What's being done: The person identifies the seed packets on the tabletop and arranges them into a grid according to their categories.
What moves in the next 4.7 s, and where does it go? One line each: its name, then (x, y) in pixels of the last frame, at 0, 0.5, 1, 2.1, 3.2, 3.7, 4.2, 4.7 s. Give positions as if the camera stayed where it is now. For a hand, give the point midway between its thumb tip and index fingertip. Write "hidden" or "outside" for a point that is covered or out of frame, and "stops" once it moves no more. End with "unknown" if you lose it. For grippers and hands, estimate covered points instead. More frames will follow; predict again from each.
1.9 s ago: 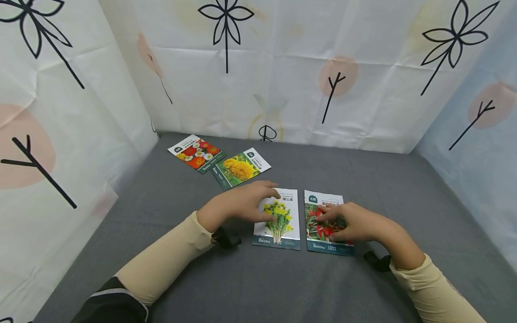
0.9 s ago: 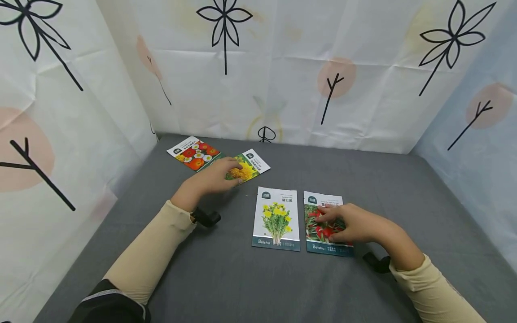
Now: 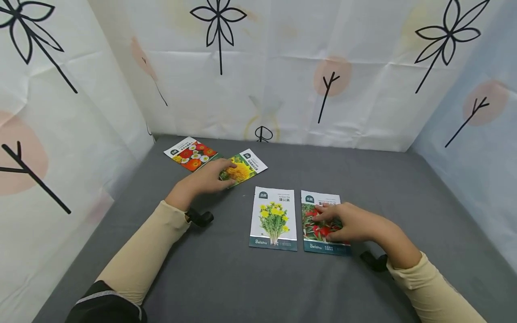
left hand: (234, 175) (238, 170) (237, 169) (239, 174) (241, 175) (243, 175) (246, 175) (248, 175)

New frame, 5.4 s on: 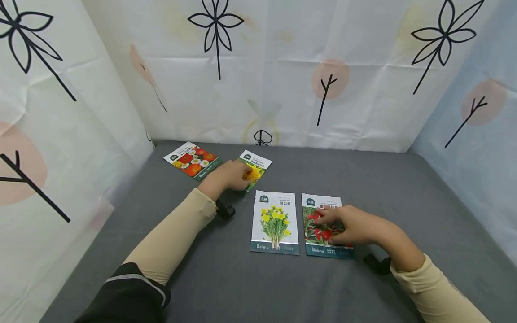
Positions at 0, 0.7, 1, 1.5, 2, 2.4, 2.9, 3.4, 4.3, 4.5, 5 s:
seed packet with large golden-yellow blooms: (247, 170) (250, 170) (252, 168) (254, 167) (255, 166) (256, 166) (256, 167) stops
left hand: (250, 177) (253, 175) (255, 174) (258, 172) (259, 172) (258, 172) (262, 174) (264, 174) (267, 176) stops

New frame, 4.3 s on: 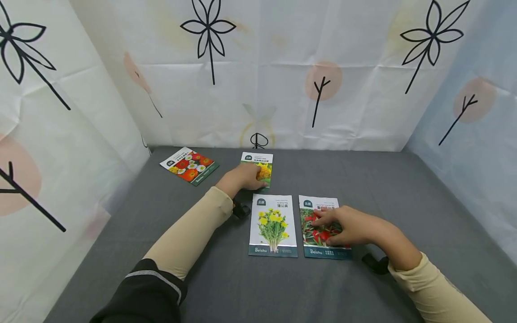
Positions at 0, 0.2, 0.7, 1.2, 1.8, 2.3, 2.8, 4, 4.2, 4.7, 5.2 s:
seed packet with large golden-yellow blooms: (255, 170) (256, 169) (256, 169) (257, 169) (260, 169) (263, 169) (266, 169) (275, 169) (276, 168) (279, 168) (283, 169)
left hand: (263, 179) (263, 179) (264, 180) (265, 179) (269, 179) (271, 179) (275, 180) (285, 178) (285, 177) (289, 177) (292, 177)

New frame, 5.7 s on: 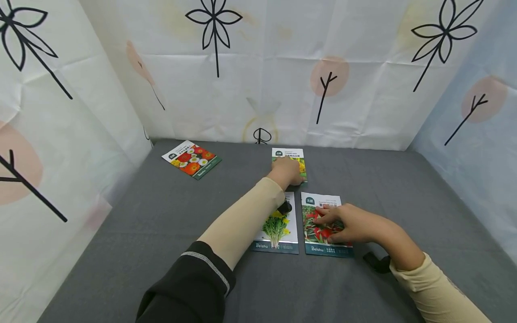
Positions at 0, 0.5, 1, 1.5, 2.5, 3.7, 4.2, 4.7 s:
seed packet with large golden-yellow blooms: (289, 165) (290, 165) (291, 166) (291, 166) (297, 166) (302, 167) stops
left hand: (299, 174) (300, 174) (293, 179) (296, 179) (303, 180) (308, 180) (305, 180) (300, 182)

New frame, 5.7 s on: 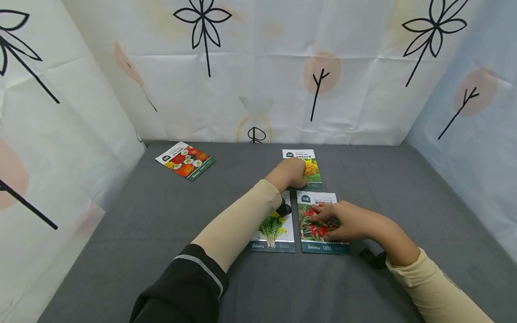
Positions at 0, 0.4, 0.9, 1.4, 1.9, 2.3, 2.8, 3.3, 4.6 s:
seed packet with large golden-yellow blooms: (301, 166) (303, 166) (305, 166) (308, 165) (309, 165) stops
left hand: (305, 181) (307, 181) (310, 182) (312, 181) (314, 180) (315, 180) (317, 180) (318, 179) (307, 171)

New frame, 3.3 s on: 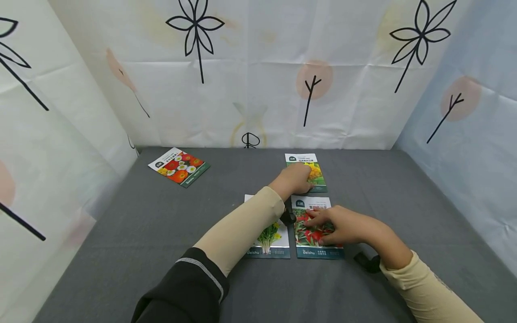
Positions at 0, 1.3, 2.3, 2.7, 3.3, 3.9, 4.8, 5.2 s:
left hand: (312, 183) (300, 176) (288, 176) (280, 176) (267, 175) (262, 173) (240, 160) (221, 155)

